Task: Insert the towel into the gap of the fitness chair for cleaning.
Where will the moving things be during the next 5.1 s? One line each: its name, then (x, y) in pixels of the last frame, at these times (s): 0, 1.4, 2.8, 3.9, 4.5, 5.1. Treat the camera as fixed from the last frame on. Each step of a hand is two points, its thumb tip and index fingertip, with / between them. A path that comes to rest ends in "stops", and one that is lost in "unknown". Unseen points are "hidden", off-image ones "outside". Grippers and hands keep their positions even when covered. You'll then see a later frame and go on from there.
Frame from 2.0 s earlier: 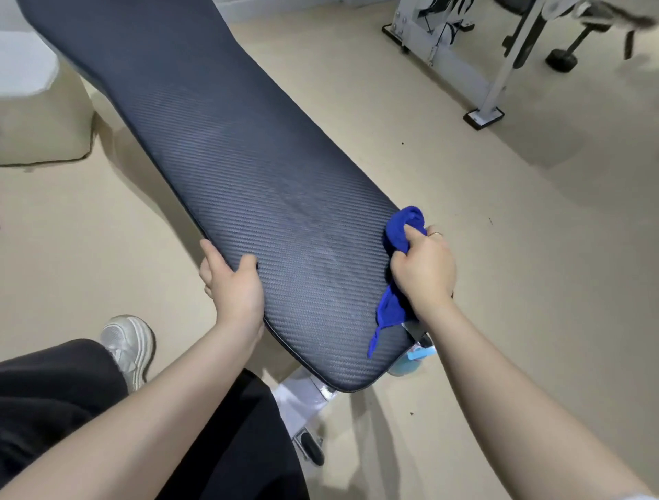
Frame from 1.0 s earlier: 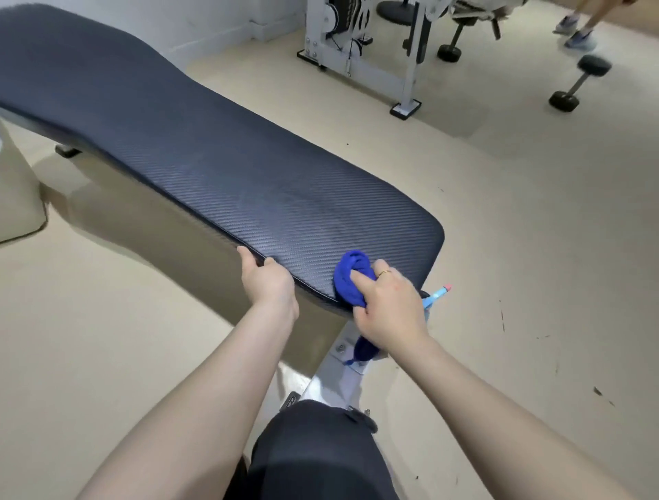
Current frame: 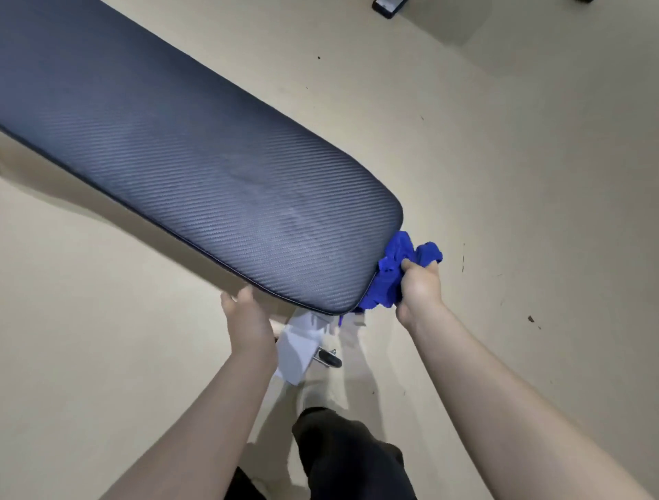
blue towel: (396, 268) (408, 210) (298, 101) (368, 21) (415, 8) (419, 43)
left hand: (250, 290)/(227, 286) (345, 146)/(369, 146) (291, 100)/(322, 89) (374, 22)/(378, 36) (366, 9)/(350, 21) (289, 40)/(294, 46)
right hand: (400, 271)/(404, 248) (405, 208)/(402, 197) (294, 112)/(293, 114) (382, 16)/(367, 4) outside (498, 8)/outside

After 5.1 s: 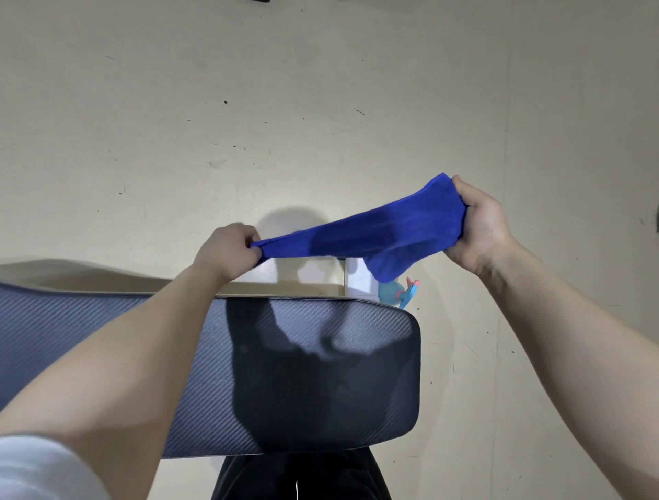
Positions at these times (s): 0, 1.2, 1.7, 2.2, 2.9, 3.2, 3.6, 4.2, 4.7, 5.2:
blue towel: (381, 229) (298, 260) (331, 240) (303, 238) (347, 254) (381, 268) (340, 294) (366, 291) (355, 283) (376, 300)
left hand: (249, 248)/(258, 252) (281, 256)/(279, 272) (329, 246)/(323, 250) (305, 213)/(304, 219) (336, 261)/(326, 246) (353, 265)/(362, 264) (316, 294)/(322, 292) (338, 287)/(344, 284) (336, 267)/(328, 271) (367, 298)/(362, 293)
right hand: (443, 180)/(432, 189) (335, 250)/(341, 245) (319, 232)/(338, 211) (346, 241)/(346, 252) (366, 265)/(354, 238) (397, 281)/(406, 275) (344, 300)/(338, 298) (370, 296)/(376, 300) (371, 277)/(378, 260) (385, 309)/(382, 304)

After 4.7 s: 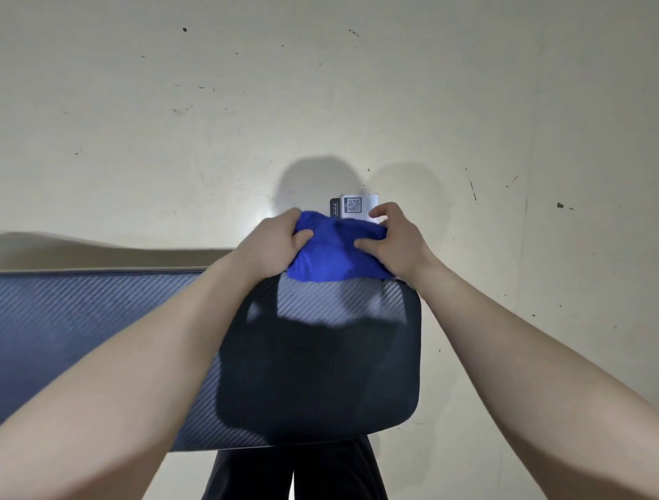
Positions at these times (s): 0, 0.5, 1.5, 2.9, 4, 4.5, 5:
blue towel: (336, 248) (365, 268) (348, 262) (17, 267) outside outside outside
left hand: (309, 229)/(300, 235) (352, 267)/(348, 260) (342, 257)/(336, 260) outside/(11, 264) outside outside outside
right hand: (356, 240)/(366, 218) (376, 279)/(373, 273) (358, 267)/(358, 262) (19, 269)/(29, 268) outside outside outside

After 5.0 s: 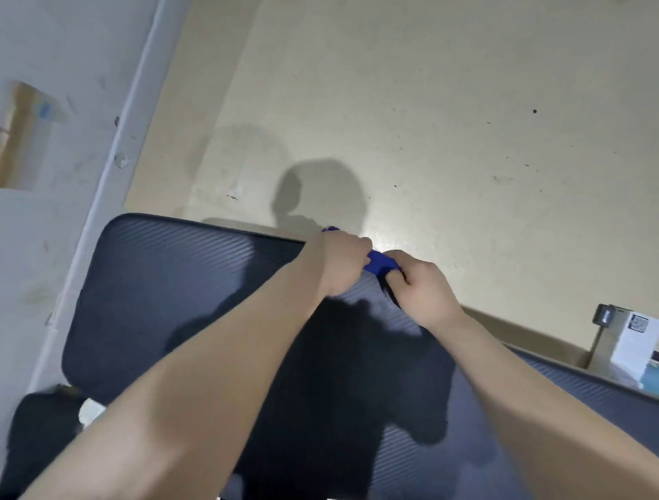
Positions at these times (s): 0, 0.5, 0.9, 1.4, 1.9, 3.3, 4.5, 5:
blue towel: (377, 262) (234, 220) (244, 221) (110, 223) (85, 267) (27, 442) (48, 457) (125, 412)
left hand: (364, 252)/(359, 248) (221, 214)/(223, 221) (222, 215)/(221, 222) (93, 227)/(112, 219) (69, 272)/(91, 263) outside/(3, 435) (33, 440)/(28, 439) (98, 395)/(86, 410)
right hand: (393, 268)/(377, 262) (242, 220)/(240, 220) (250, 219)/(259, 225) (115, 214)/(121, 214) (80, 255)/(100, 251) (52, 405)/(40, 417) (63, 469)/(65, 459) (150, 422)/(145, 402)

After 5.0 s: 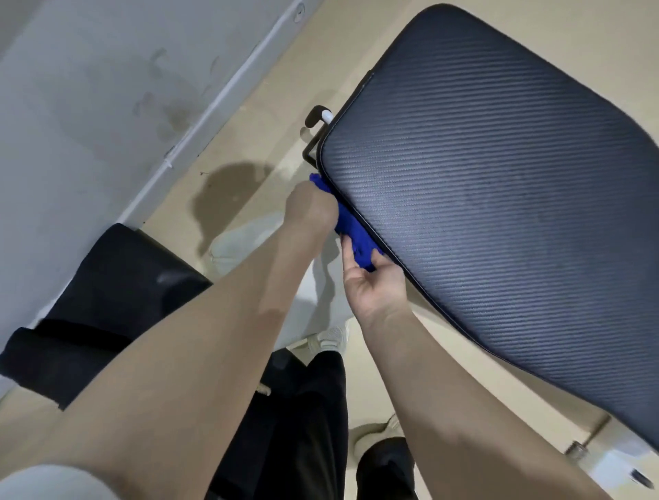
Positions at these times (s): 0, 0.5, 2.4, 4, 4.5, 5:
blue towel: (350, 227) (335, 203) (550, 391) outside outside outside
left hand: (324, 201)/(333, 201) (304, 177)/(322, 174) unknown
right hand: (368, 247)/(360, 229) (351, 226)/(345, 212) (576, 407)/(574, 392) outside outside outside

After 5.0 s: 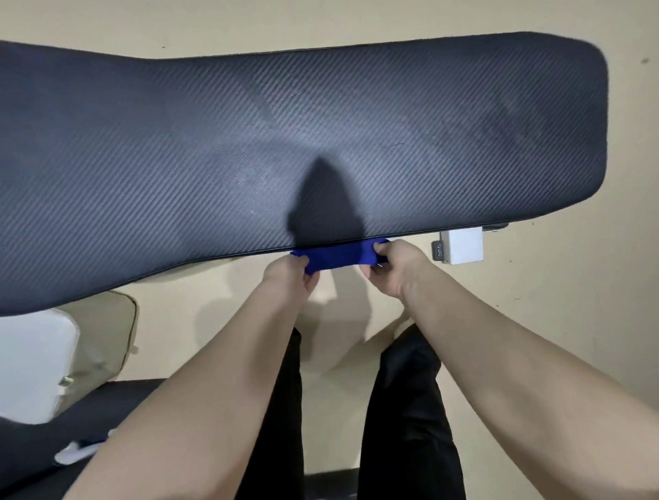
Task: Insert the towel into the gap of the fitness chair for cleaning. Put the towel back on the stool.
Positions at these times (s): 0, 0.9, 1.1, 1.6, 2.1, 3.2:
blue towel: (341, 255) (526, 228) (504, 231) (601, 180) (575, 193) outside
left hand: (310, 263)/(311, 259) (491, 235)/(499, 232) (475, 239)/(488, 236) (576, 211)/(585, 207) (538, 240)/(546, 217) outside
right hand: (372, 252)/(370, 243) (550, 219)/(546, 211) (522, 221)/(520, 212) (614, 165)/(617, 144) (621, 176)/(594, 158) outside

